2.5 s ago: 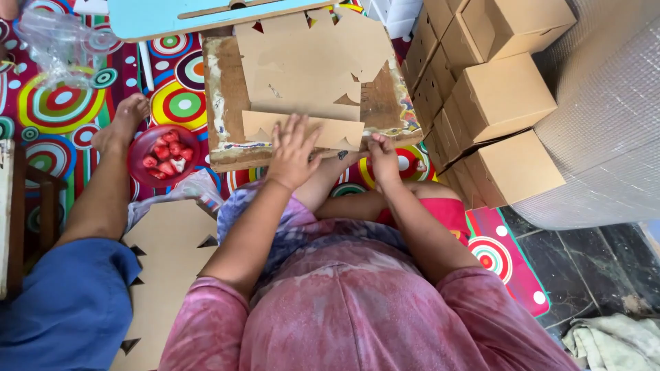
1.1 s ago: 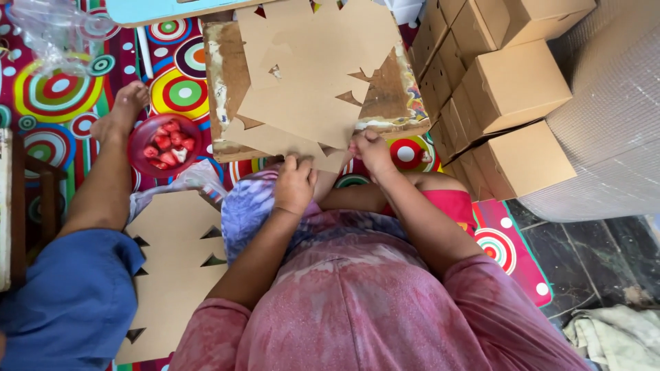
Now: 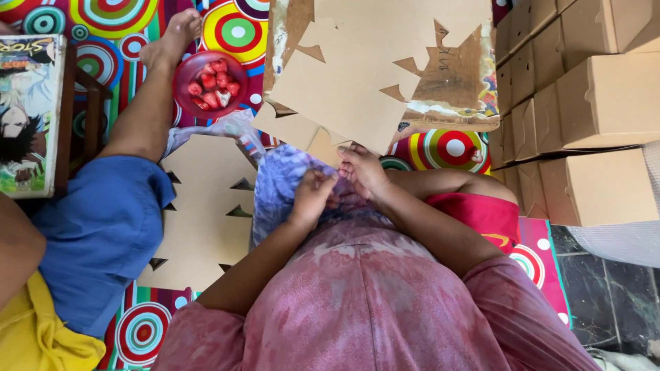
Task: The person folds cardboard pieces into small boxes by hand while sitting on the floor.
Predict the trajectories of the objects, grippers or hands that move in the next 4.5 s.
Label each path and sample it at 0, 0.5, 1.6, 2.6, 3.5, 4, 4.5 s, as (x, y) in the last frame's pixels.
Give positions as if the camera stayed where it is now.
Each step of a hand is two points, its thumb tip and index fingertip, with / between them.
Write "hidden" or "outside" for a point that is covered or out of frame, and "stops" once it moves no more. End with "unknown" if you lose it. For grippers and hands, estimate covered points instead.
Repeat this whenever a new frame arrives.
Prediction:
die-cut brown cardboard box blank: (345, 74) (348, 86) (342, 81) (333, 88) (336, 96) (341, 96) (340, 87)
left hand: (337, 174)/(329, 177) (353, 171)/(357, 188) (309, 161)/(305, 161) (324, 162)/(324, 167) (326, 170)/(327, 174) (316, 171)/(321, 175) (328, 172)/(333, 182)
right hand: (336, 149)/(342, 150) (351, 149)/(349, 166) (360, 156)/(358, 153) (369, 155)/(365, 146) (372, 163)/(369, 159) (364, 172)/(365, 164) (361, 166)/(363, 159)

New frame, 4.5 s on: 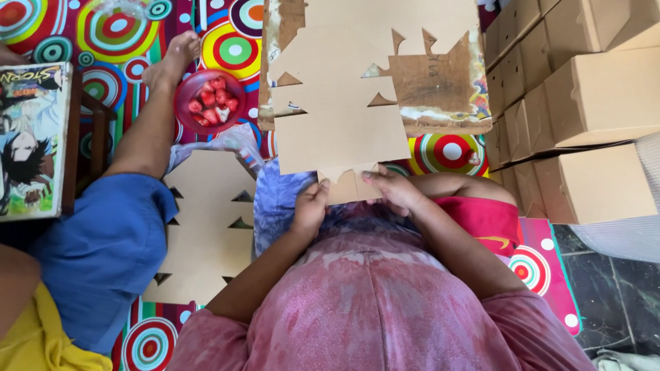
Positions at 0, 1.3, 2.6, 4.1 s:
die-cut brown cardboard box blank: (336, 98) (383, 94) (378, 86) (379, 86)
left hand: (328, 180)/(333, 190) (360, 164)/(362, 135) (359, 141)/(360, 113) (340, 138)/(335, 111)
right hand: (360, 173)/(362, 166) (359, 164)/(358, 161) (360, 110)/(377, 83) (338, 128)/(338, 110)

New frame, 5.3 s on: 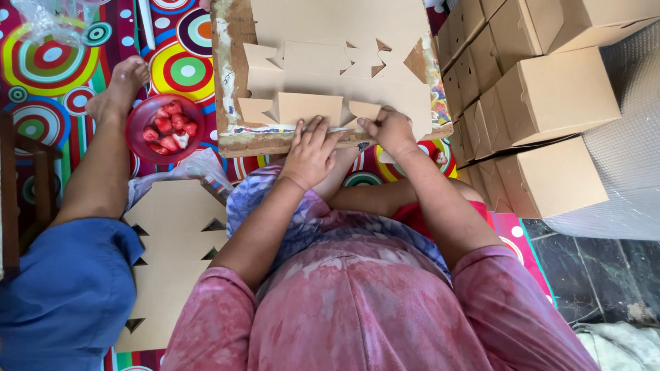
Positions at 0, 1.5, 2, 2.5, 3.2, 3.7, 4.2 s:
die-cut brown cardboard box blank: (338, 89) (346, 91) (315, 100) (307, 86) (309, 86) (312, 86) (310, 92)
left hand: (336, 153)/(341, 132) (345, 152)/(342, 123) (321, 149)/(310, 142) (345, 151)/(344, 133) (348, 151)/(353, 131) (350, 151)/(354, 132) (381, 152)/(388, 132)
right hand: (359, 122)/(371, 123) (422, 144)/(420, 126) (372, 160)/(370, 144) (373, 143)/(374, 137) (358, 153)/(358, 130) (360, 149)/(358, 132) (392, 151)/(393, 137)

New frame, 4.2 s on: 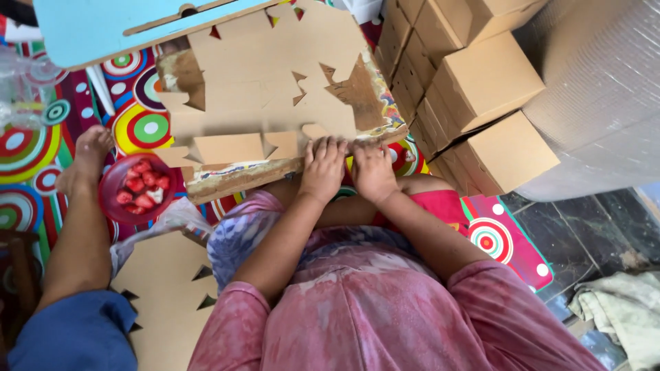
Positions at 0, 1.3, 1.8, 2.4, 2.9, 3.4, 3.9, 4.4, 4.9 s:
die-cut brown cardboard box blank: (263, 118) (272, 103) (273, 105) (269, 101) (268, 105) (267, 102) (268, 95) (295, 113) (341, 124)
left hand: (343, 161)/(344, 141) (265, 175)/(261, 168) (276, 182)/(267, 177) (270, 171)/(262, 170) (266, 165)/(249, 144) (261, 166)/(238, 142) (268, 170)/(257, 151) (295, 191)/(302, 179) (270, 172)/(262, 167)
right hand: (353, 158)/(350, 144) (292, 170)/(294, 162) (287, 178)/(296, 173) (292, 163)/(298, 157) (281, 189)/(268, 171) (289, 184)/(277, 169) (315, 165)/(310, 151) (327, 202)/(325, 178) (320, 183)/(303, 161)

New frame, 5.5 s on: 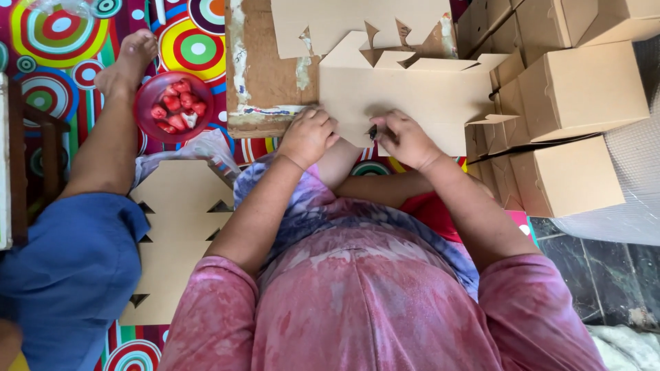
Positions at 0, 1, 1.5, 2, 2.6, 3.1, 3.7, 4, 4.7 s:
die-cut brown cardboard box blank: (404, 98) (398, 99) (397, 101) (396, 100) (395, 92) stops
left hand: (343, 136)/(333, 128) (322, 107)/(310, 94) (317, 106)/(310, 98) (316, 104)/(308, 96) (357, 141)/(368, 113) (367, 118)/(361, 112) (361, 107)/(355, 95) stops
right hand: (376, 138)/(376, 127) (334, 137)/(332, 119) (323, 132)/(319, 118) (363, 136)/(362, 121) (379, 147)/(382, 121) (383, 119)/(387, 120) (358, 136)/(363, 115) (389, 135)/(390, 120) (397, 163)/(411, 125)

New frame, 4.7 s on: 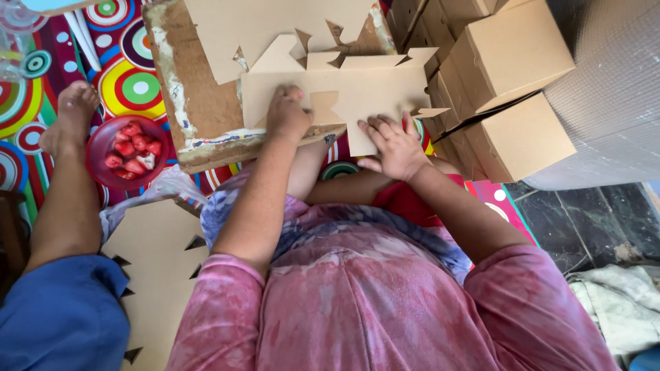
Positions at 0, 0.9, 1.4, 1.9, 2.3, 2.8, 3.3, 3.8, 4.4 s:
die-cut brown cardboard box blank: (336, 95) (278, 110) (278, 102) (274, 101) (271, 103) (275, 105) (276, 101) (271, 103) (271, 109)
left hand: (311, 113)/(302, 101) (297, 146)/(299, 135) (305, 121)/(291, 120) (295, 117)/(280, 91) (294, 117)/(276, 88) (293, 119)/(280, 95) (295, 139)/(280, 99) (317, 121)/(319, 119) (222, 134)/(221, 147)
right hand: (355, 162)/(360, 122) (352, 141)/(352, 128) (332, 114)/(348, 79) (296, 156)/(293, 134) (329, 128)/(330, 110) (327, 133)/(325, 114) (374, 95)/(377, 87) (358, 128)/(359, 125) (364, 122)/(370, 115)

